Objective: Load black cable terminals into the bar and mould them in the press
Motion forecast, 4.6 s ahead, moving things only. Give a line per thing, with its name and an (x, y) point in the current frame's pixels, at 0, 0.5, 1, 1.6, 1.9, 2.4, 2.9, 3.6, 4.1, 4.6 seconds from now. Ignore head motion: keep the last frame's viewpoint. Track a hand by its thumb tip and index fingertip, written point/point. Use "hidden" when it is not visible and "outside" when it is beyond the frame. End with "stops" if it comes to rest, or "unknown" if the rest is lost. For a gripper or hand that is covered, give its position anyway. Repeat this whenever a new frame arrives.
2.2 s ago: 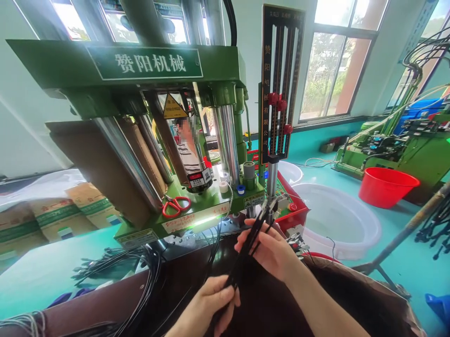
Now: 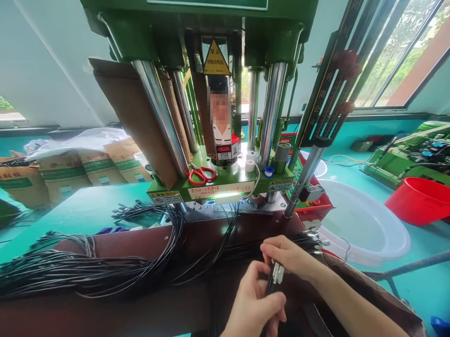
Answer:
black cable bunch with metal terminals: (272, 290) (264, 307) (236, 335) (279, 271) (279, 288) (244, 261) (257, 267) (273, 270) (269, 269) (267, 272)
slotted metal loading bar: hidden hidden hidden hidden hidden (261, 213) (264, 238) (276, 242) (269, 238) (272, 239)
left hand: (289, 294)/(277, 277) (247, 319)/outside unknown
right hand: (259, 247)/(267, 264) (272, 230)/(273, 238) (298, 246)/(301, 256) (266, 239)/(255, 229) (255, 268)/(238, 248) (267, 217)/(258, 213) (276, 256)/(271, 256) (286, 254)/(276, 246) (282, 258)/(272, 248) (286, 258)/(277, 246)

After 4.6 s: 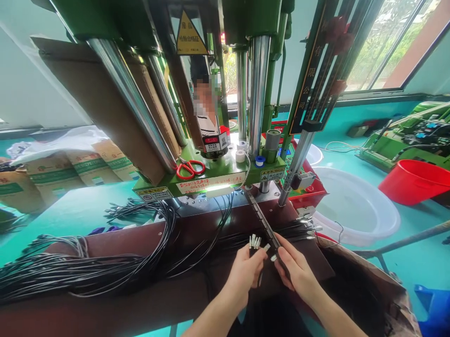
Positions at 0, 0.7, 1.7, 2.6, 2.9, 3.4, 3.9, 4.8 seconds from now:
black cable bunch with metal terminals: (259, 260) (256, 260) (252, 263) (233, 271) (247, 267) (247, 269) (247, 270) (244, 275)
slotted metal loading bar: (265, 227) (259, 231) (259, 234) (258, 234) (256, 236) (254, 238) (254, 240) (254, 244)
left hand: (265, 244)/(260, 254) (266, 247)/(260, 258) (259, 241)/(252, 252) (225, 234)/(226, 246) (247, 234)/(242, 247) (239, 233)/(237, 251) (242, 237)/(235, 256) (232, 233)/(224, 256)
right hand: (278, 246)/(270, 234) (272, 251)/(265, 236) (273, 250)/(264, 239) (275, 250)/(265, 239) (274, 252)/(263, 240) (272, 254)/(262, 243) (273, 255)/(262, 244) (273, 258)/(262, 246)

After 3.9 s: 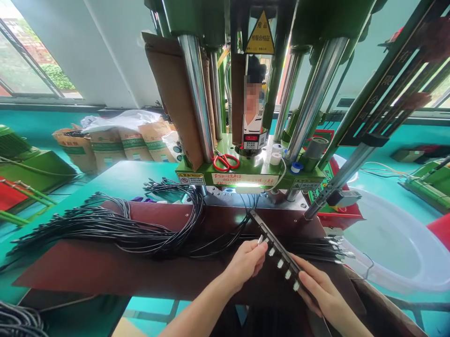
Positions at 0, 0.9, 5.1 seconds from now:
black cable bunch with metal terminals: (269, 276) (266, 280) (264, 241)
black cable bunch with moulded ends: (244, 217) (244, 217) (259, 206)
left hand: (269, 241)/(258, 257) (260, 234)/(248, 254) (260, 193)/(271, 195)
right hand: (299, 269)/(285, 254) (298, 272)/(284, 256) (268, 166)/(264, 172)

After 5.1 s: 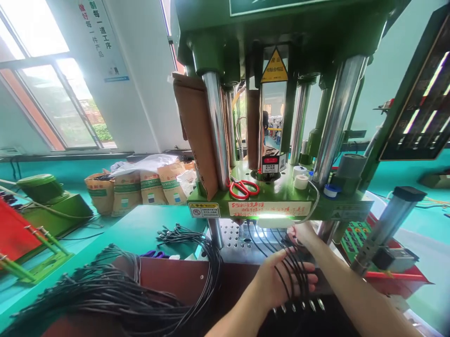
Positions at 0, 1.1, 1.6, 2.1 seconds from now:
black cable bunch with metal terminals: (307, 316) (307, 316) (307, 316) (301, 328)
black cable bunch with moulded ends: (288, 270) outside (185, 247) (201, 254)
slotted metal loading bar: (280, 230) (279, 248) (286, 266) (284, 266)
left hand: (288, 252)/(301, 253) outside (185, 227)/(180, 234) (202, 243)/(197, 248)
right hand: (287, 211)/(283, 218) (308, 242)/(307, 245) (319, 274)/(316, 269) (338, 297)/(313, 289)

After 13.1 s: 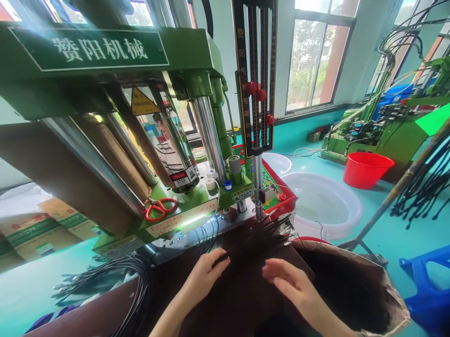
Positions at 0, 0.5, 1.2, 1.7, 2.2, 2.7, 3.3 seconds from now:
black cable bunch with metal terminals: (246, 245) (265, 242) (268, 252) (264, 258) (259, 254) (271, 238) (269, 250)
left hand: (229, 258)/(226, 269) (234, 261)/(236, 270) (232, 258)/(233, 260) (234, 258)/(237, 265) (238, 258)/(240, 266) (245, 261)/(249, 262) (271, 251)/(279, 264)
right hand: (276, 275)/(267, 260) (265, 232)/(256, 229) (269, 244)/(263, 242) (269, 245)/(260, 248) (264, 242)/(264, 246) (268, 230)/(261, 226) (276, 213)/(268, 203)

